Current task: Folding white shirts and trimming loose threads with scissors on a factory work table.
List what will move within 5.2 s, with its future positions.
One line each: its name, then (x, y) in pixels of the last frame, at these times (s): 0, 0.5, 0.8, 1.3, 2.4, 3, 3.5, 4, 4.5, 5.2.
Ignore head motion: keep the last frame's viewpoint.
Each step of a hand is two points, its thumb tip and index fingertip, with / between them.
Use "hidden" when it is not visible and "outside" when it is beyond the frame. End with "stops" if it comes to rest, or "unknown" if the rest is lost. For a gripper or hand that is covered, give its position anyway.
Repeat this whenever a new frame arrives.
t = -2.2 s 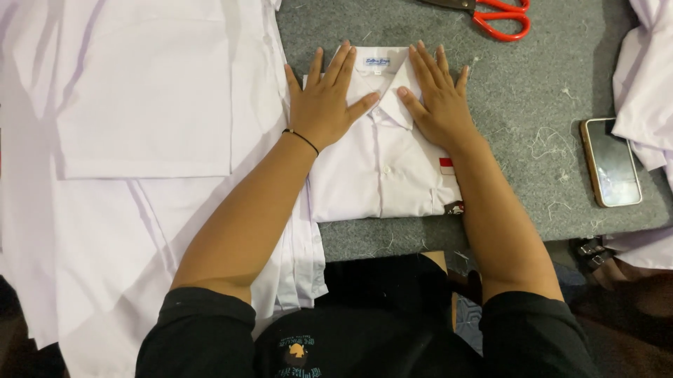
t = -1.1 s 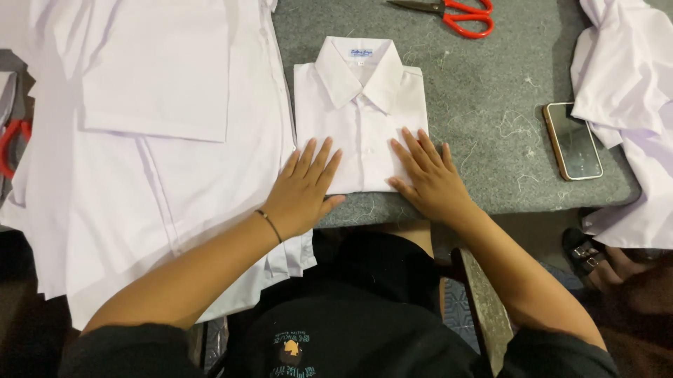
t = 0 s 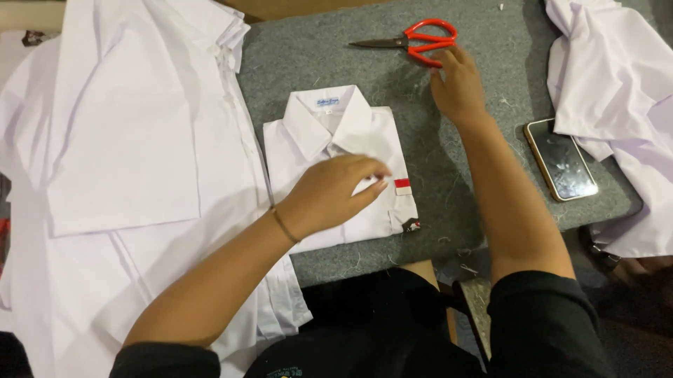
folded white shirt with red flag patch: (339, 158) (339, 158) (339, 158) (339, 158) (391, 95) (435, 49) (439, 46) stops
red-handled scissors: (412, 42) (412, 39) (369, 44) (298, 62) stops
left hand: (384, 183)/(386, 180) (379, 48)/(386, 46) (336, 49)/(346, 41) (275, 73)/(272, 52) (330, 94)/(325, 65) (388, 36)/(381, 13) (391, 39)/(378, 9) (449, 72)/(435, 37) (422, 116)/(411, 81) (325, 212)/(326, 190)
right hand: (436, 71)/(432, 56) (439, 51)/(455, 30) (409, 54)/(423, 25) (369, 81)/(375, 63) (465, 78)/(455, 82) (496, 24)/(498, 33) (496, 23)/(499, 34) (450, 43)/(455, 14) (443, 64)/(450, 28) (327, 185)/(315, 155)

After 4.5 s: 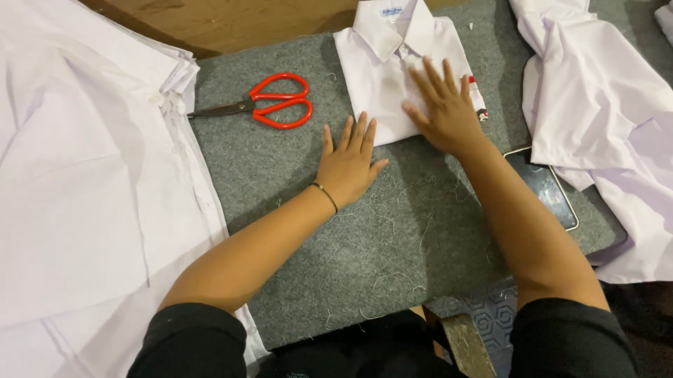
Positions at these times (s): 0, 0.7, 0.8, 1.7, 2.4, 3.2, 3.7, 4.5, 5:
unfolded white shirt: (105, 189) (105, 189) (105, 189) (191, 212) (167, 220) (140, 213) (293, 222) (278, 246) (285, 235)
left hand: (388, 159)/(373, 122) (283, 280)/(284, 253) (280, 282)/(279, 254) (85, 137)/(43, 128) outside unknown
right hand: (404, 106)/(410, 66) (284, 248)/(270, 215) (279, 249)/(265, 216) (135, 105)/(143, 108) (69, 198)/(67, 193) (124, 195)/(109, 152) (509, 132)/(518, 139) (321, 263)/(319, 264) (407, 281)/(392, 236)

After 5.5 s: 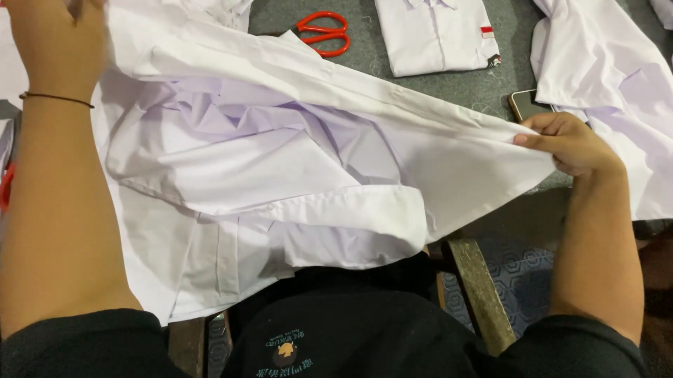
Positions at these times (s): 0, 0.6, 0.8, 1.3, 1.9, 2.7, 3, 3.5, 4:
red-handled scissors: (305, 35) (305, 35) (305, 35) (305, 35) (305, 35) (305, 35) (305, 35) (305, 36) (393, 74)
unfolded white shirt: (289, 158) (298, 154) (277, 148) (280, 138) (271, 144) (269, 140) (261, 137) (249, 129) (267, 137)
left hand: outside/(70, 11) (280, 53)/(299, 11) (424, 166)/(435, 129) (404, 159)/(401, 122) unknown
right hand: (516, 141)/(511, 141) (486, 144)/(490, 139) (482, 129)/(482, 117) (437, 131)/(435, 114) (448, 100)/(449, 109) (442, 81)/(441, 100) (357, 50)/(352, 46) (330, 40)/(318, 24) (417, 83)/(423, 76)

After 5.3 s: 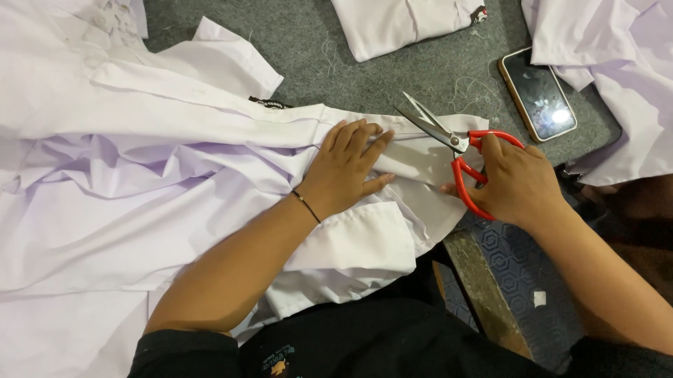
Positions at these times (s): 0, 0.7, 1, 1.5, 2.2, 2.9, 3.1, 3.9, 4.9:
red-handled scissors: (463, 147) (453, 158) (453, 158) (451, 160) (450, 112) (391, 74) stops
unfolded white shirt: (216, 178) (217, 177) (218, 177) (218, 179) (218, 180) (212, 177) (214, 177) (233, 170) (231, 167)
left hand: (392, 176)/(390, 132) (393, 177)/(388, 135) (392, 175)/(389, 134) (393, 175)/(388, 134) (391, 177)/(390, 138) (371, 147)/(380, 120) (341, 130)/(348, 100) (378, 227)/(369, 191) (382, 192)/(368, 209)
right hand: (444, 189)/(481, 147) (435, 184)/(472, 158) (434, 194)/(474, 160) (437, 193)/(477, 163) (450, 124)/(473, 117) (398, 101)/(397, 80) (387, 140)/(392, 127) (391, 213)/(390, 196) (434, 73)/(430, 64)

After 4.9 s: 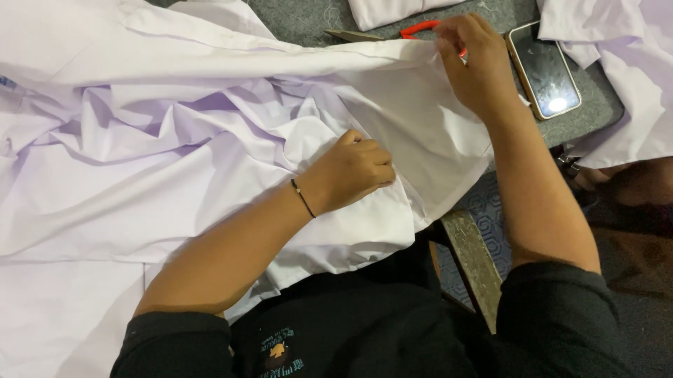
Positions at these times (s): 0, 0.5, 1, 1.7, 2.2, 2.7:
red-handled scissors: (405, 35) (406, 45) (565, 28) (477, 208) (473, 212) (467, 210)
unfolded white shirt: (231, 136) (230, 144) (233, 145) (245, 143) stops
left hand: (386, 166)/(371, 183) (383, 159)/(381, 167) (387, 176)/(384, 176) (390, 168)/(390, 174) stops
right hand: (443, 42)/(439, 33) (434, 69)/(429, 51) (540, 14)/outside (475, 223)/(489, 200) (461, 234)/(486, 203) (455, 231)/(486, 210)

